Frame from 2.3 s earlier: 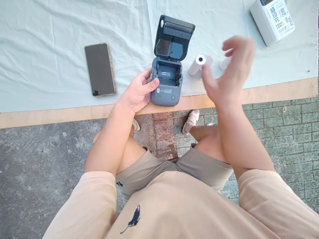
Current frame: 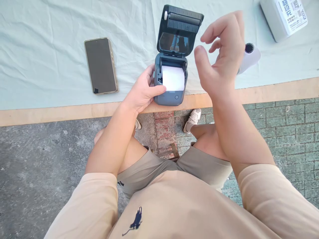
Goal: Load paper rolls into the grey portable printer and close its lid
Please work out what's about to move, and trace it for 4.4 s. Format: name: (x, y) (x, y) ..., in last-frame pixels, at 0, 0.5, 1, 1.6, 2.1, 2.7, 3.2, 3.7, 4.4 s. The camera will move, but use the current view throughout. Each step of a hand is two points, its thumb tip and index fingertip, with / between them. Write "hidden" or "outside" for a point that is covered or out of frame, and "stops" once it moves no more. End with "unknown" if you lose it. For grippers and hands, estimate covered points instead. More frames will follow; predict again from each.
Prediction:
thick white paper roll with small core: (173, 78) (173, 78) (173, 78) (173, 78) (173, 78) (175, 79) (187, 64) (214, 55) (207, 60)
left hand: (170, 90)/(166, 68) (169, 99)/(170, 64) (161, 74)/(170, 67) (164, 76)/(168, 63) (162, 74)/(170, 66) (168, 85)/(170, 64) (167, 84)/(170, 66) stops
right hand: (199, 53)/(202, 59) (194, 39)/(192, 18) (169, 79)/(173, 51) (180, 89)/(177, 49) (177, 75)/(182, 50) (183, 77)/(175, 71) (195, 74)/(186, 56) (197, 67)/(207, 55) (231, 66)/(265, 42)

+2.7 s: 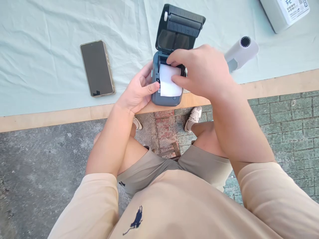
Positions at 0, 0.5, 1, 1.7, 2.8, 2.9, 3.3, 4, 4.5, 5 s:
thin paper roll with wide black core: (242, 52) (242, 52) (242, 52) (242, 52) (243, 25) (227, 28) (173, 61) (164, 74) stops
thick white paper roll with small core: (170, 78) (179, 62) (207, 51) (204, 55) stops
left hand: (163, 84)/(164, 63) (161, 84)/(164, 65) (162, 82)/(166, 68) (162, 82)/(166, 66) (162, 81)/(166, 68) (162, 82)/(166, 67) (163, 82)/(166, 67) (160, 75)/(166, 68) (164, 78)/(166, 65) (165, 82)/(163, 66)
right hand: (179, 76)/(170, 70) (189, 72)/(178, 54) (192, 64)/(202, 52) (229, 62)/(262, 35) (241, 30)/(250, 13) (215, 48)/(232, 7) (181, 72)/(168, 57) (169, 75)/(169, 81) (163, 80)/(170, 88) (162, 89)/(167, 92)

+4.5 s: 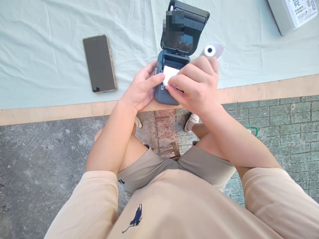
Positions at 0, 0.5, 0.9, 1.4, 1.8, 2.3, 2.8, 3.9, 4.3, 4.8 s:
thin paper roll with wide black core: (170, 74) (169, 74) (171, 78) (173, 76) (172, 78) (172, 94) stops
left hand: (170, 75)/(171, 63) (170, 79)/(168, 64) (172, 85)/(167, 62) (167, 72)/(167, 62) (167, 79)/(167, 62) (169, 91)/(168, 61) (170, 93)/(167, 62) (168, 76)/(169, 62) (157, 64)/(159, 54) (152, 59)/(162, 61)
right hand: (167, 78)/(174, 86) (166, 87)/(171, 91) (174, 77)/(175, 82) (172, 88)/(168, 84) (166, 89)/(167, 91) (197, 48)/outside (178, 79)/(180, 52) (176, 79)/(178, 54) (177, 78)/(176, 48) (183, 82)/(177, 54)

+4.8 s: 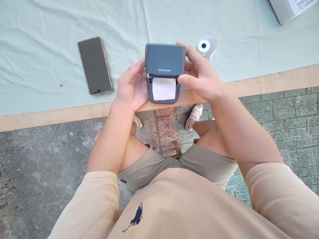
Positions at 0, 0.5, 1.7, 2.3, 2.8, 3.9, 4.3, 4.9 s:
thin paper roll with wide black core: (164, 88) (164, 88) (167, 76) (186, 35) (256, 22) (234, 43) stops
thick white paper roll with small core: (205, 48) (205, 48) (205, 48) (205, 48) (205, 48) (183, 52) (173, 54) (166, 67)
left hand: (144, 58)/(156, 60) (161, 76)/(160, 56) (158, 67)/(162, 57) (159, 68)/(162, 56) (157, 64)/(162, 57) (159, 67)/(162, 59) (161, 68)/(163, 55) (161, 72)/(163, 51)
right hand: (177, 80)/(171, 52) (202, 26)/(193, 65) (175, 65)/(170, 65) (197, 52)/(194, 31) (237, 38)/(253, 18) unknown

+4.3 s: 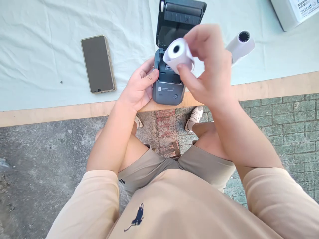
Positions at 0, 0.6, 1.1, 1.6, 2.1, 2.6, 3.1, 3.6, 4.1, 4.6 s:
thick white paper roll with small core: (178, 55) (170, 68) (168, 75) (170, 75) (170, 91) stops
left hand: (166, 69)/(167, 56) (165, 73)/(167, 52) (165, 72)/(167, 60) (167, 80)/(166, 60) (168, 89)/(165, 60) (167, 84)/(167, 61) (156, 67)/(164, 62) (154, 66)/(157, 53) (163, 72)/(164, 54) (165, 74)/(162, 50)
right hand: (177, 63)/(182, 49) (163, 66)/(173, 74) (168, 78)/(166, 85) (172, 87)/(165, 94) (190, 14)/outside (176, 72)/(178, 45) (171, 76)/(182, 46) (177, 85)/(175, 47) (179, 63)/(183, 47) (188, 42)/(181, 51)

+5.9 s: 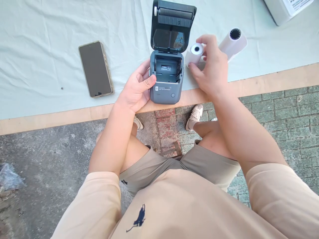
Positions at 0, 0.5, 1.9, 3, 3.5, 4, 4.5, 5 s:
thin paper roll with wide black core: (233, 43) (233, 43) (171, 65) (166, 78) (167, 92) stops
left hand: (158, 76)/(160, 59) (159, 72)/(160, 59) (161, 75)/(160, 55) (165, 88)/(162, 58) (164, 92)/(162, 58) (163, 92)/(160, 60) (150, 65)/(158, 58) (152, 67)/(155, 56)
right hand: (190, 69)/(194, 49) (226, 52)/(258, 22) (175, 73)/(167, 65) (168, 77)/(168, 78) (187, 37)/(190, 4) (165, 72)/(170, 48) (171, 71)/(171, 51) (170, 91)/(171, 42)

